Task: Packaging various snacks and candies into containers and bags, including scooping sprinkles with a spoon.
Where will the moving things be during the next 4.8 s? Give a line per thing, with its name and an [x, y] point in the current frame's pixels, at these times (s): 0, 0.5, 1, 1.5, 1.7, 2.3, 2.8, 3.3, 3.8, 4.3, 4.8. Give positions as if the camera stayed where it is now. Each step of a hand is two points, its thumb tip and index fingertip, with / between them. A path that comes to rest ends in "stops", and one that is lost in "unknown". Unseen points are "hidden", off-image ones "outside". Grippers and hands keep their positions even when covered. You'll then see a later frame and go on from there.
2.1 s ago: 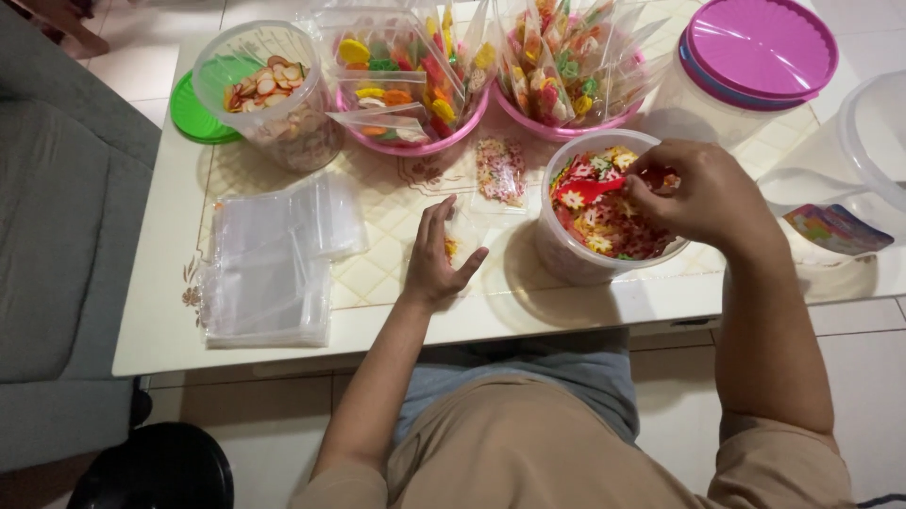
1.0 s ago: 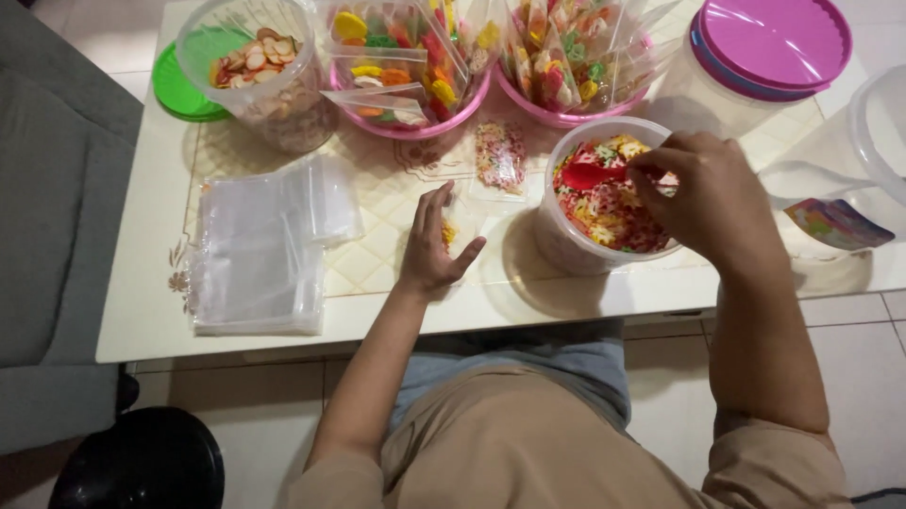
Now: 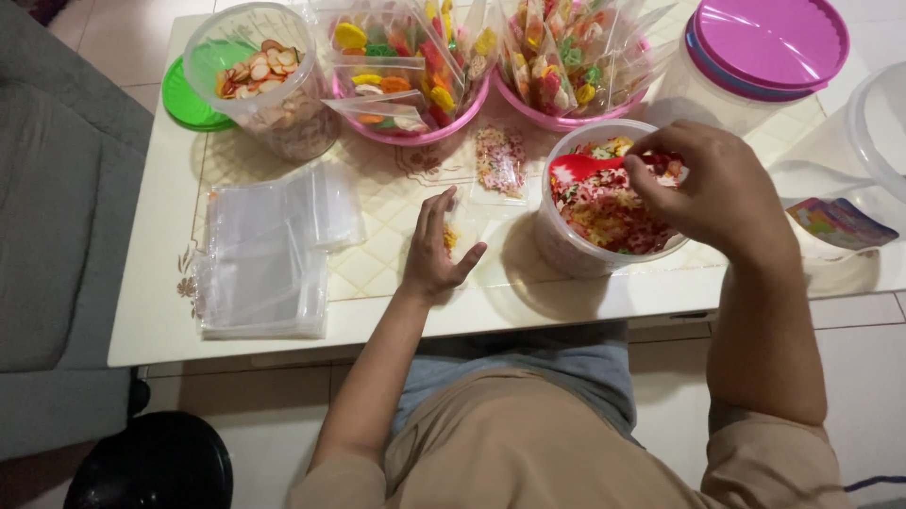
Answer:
red plastic spoon: [610, 164] [557, 153] [617, 193] [618, 188] [621, 177] [535, 167] [629, 156] [612, 174] [617, 173] [608, 176] [607, 176]
right hand: [630, 165]/[632, 156] [576, 163]/[576, 151] [627, 194]/[630, 183] [636, 186]/[633, 182] [640, 178]/[638, 168] [551, 177]/[546, 156] [642, 155]/[654, 151] [627, 178]/[626, 167] [638, 176]/[634, 170] [626, 175]/[621, 164] [627, 175]/[621, 166]

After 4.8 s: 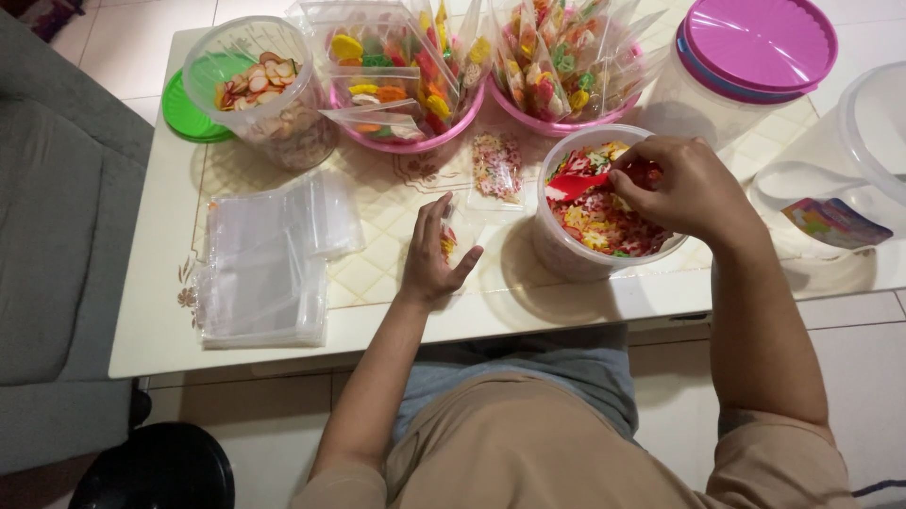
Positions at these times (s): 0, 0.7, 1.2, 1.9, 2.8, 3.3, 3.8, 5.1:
red plastic spoon: [596, 181] [606, 169] [520, 168] [594, 198] stops
clear zip bag with flower-shaped snacks: [453, 235] [452, 234] [450, 235] [405, 221] [441, 242] [436, 248] [433, 234] [442, 210]
left hand: [480, 246]/[450, 196] [479, 246]/[448, 196] [479, 250]/[447, 195] [326, 204]/[420, 164] [431, 231]/[461, 193] [434, 218]/[460, 208] [418, 213]/[441, 184] [397, 215]/[400, 189]
right hand: [619, 178]/[613, 169] [628, 169]/[623, 163] [541, 175]/[541, 161] [550, 231]/[546, 206] [428, 274]/[445, 276] [443, 288]/[449, 271] [446, 290]/[443, 267] [452, 235]/[459, 206]

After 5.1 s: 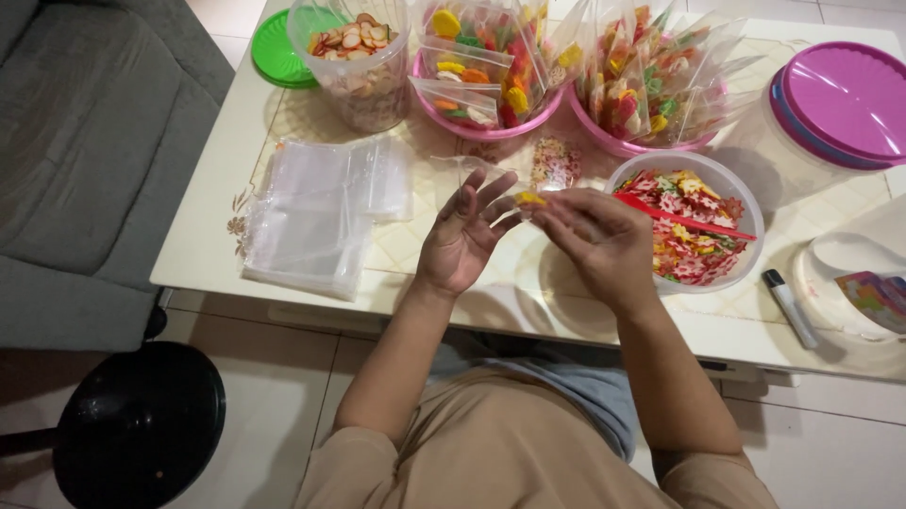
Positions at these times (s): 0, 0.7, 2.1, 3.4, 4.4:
clear zip bag with flower-shaped snacks: [515, 199] [504, 210] [502, 199] [512, 222] [494, 231]
left hand: [466, 195]/[477, 170] [465, 189]/[497, 161] [498, 199]/[504, 185] [493, 211]/[517, 195] [537, 238]/[502, 159]
right hand: [522, 224]/[536, 198] [519, 235]/[528, 211] [524, 227]/[524, 209] [503, 237]/[498, 235] [710, 224]/[719, 214]

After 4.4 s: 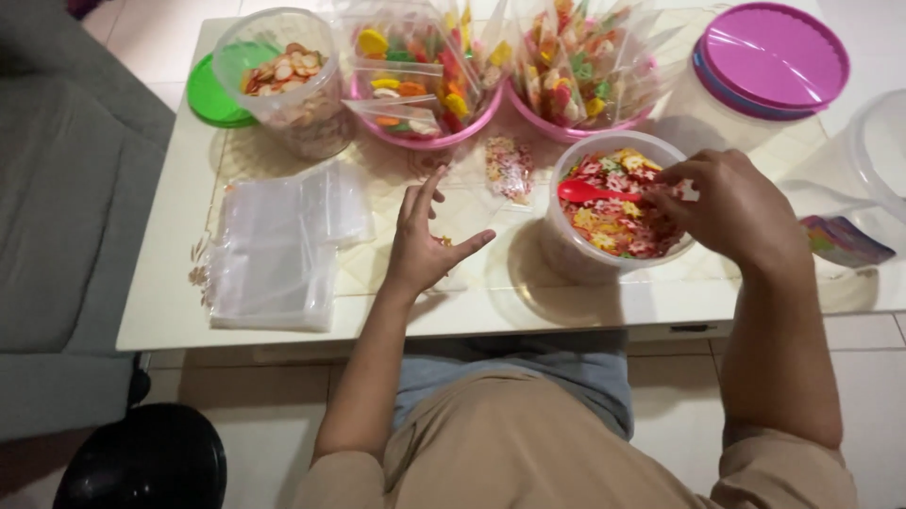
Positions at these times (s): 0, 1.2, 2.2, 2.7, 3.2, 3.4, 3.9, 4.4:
red plastic spoon: [619, 195] [647, 188] [660, 173] [652, 170] [546, 200] [608, 155] [645, 178] [630, 185]
clear zip bag with flower-shaped snacks: [447, 238] [477, 233] [471, 235] [471, 236] [486, 239] [468, 235] [443, 235] [452, 228]
left hand: [490, 238]/[442, 166] [516, 255]/[471, 190] [508, 247]/[471, 184] [514, 250]/[476, 182] [535, 268]/[497, 185] [505, 246]/[481, 184] [397, 190]/[475, 178] [452, 215]/[461, 179]
right hand: [650, 196]/[658, 185] [642, 204]/[639, 199] [676, 177]/[665, 170] [672, 172]/[661, 168] [564, 206]/[561, 201] [636, 159]/[628, 147] [668, 177]/[662, 173] [649, 182]/[646, 179]

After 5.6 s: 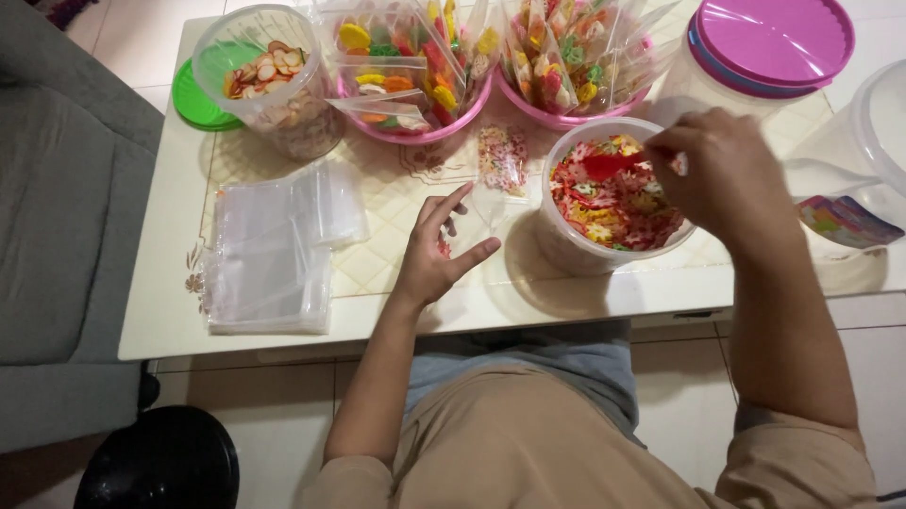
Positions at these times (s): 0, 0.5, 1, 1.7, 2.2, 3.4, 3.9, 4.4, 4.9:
red plastic spoon: [631, 160] [615, 187] [628, 176] [638, 169] [561, 187] [620, 186] [621, 178] [567, 187] [616, 174]
clear zip bag with flower-shaped snacks: [459, 233] [465, 231] [464, 232] [467, 234] [483, 240] [446, 243] [452, 242] [483, 240] [480, 235]
left hand: [493, 244]/[471, 184] [499, 242]/[476, 183] [497, 243]/[475, 184] [504, 247]/[477, 183] [528, 267]/[497, 189] [432, 209]/[472, 183] [470, 227]/[473, 185] [529, 269]/[495, 185] [520, 264]/[485, 183]
right hand: [647, 153]/[645, 148] [624, 185]/[621, 178] [647, 173]/[642, 159] [656, 166]/[649, 162] [578, 190]/[578, 177] [636, 179]/[636, 181] [643, 175]/[636, 168] [584, 185]/[589, 177] [612, 185]/[612, 180]

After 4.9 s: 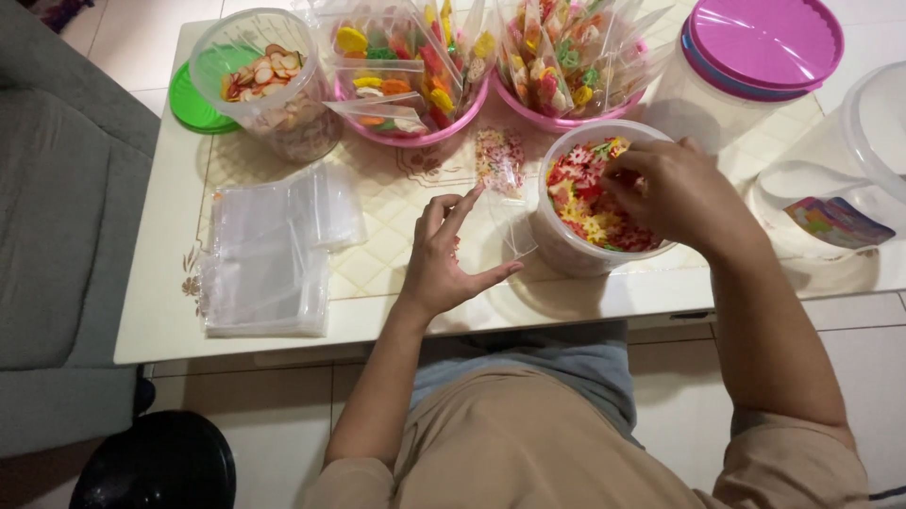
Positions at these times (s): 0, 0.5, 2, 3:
left hand: [517, 266]/[481, 185] [515, 264]/[479, 186] [509, 253]/[463, 178] [514, 256]/[473, 180]
right hand: [607, 187]/[607, 182] [638, 168]/[636, 165] [637, 183]/[632, 178] [639, 166]/[636, 166]

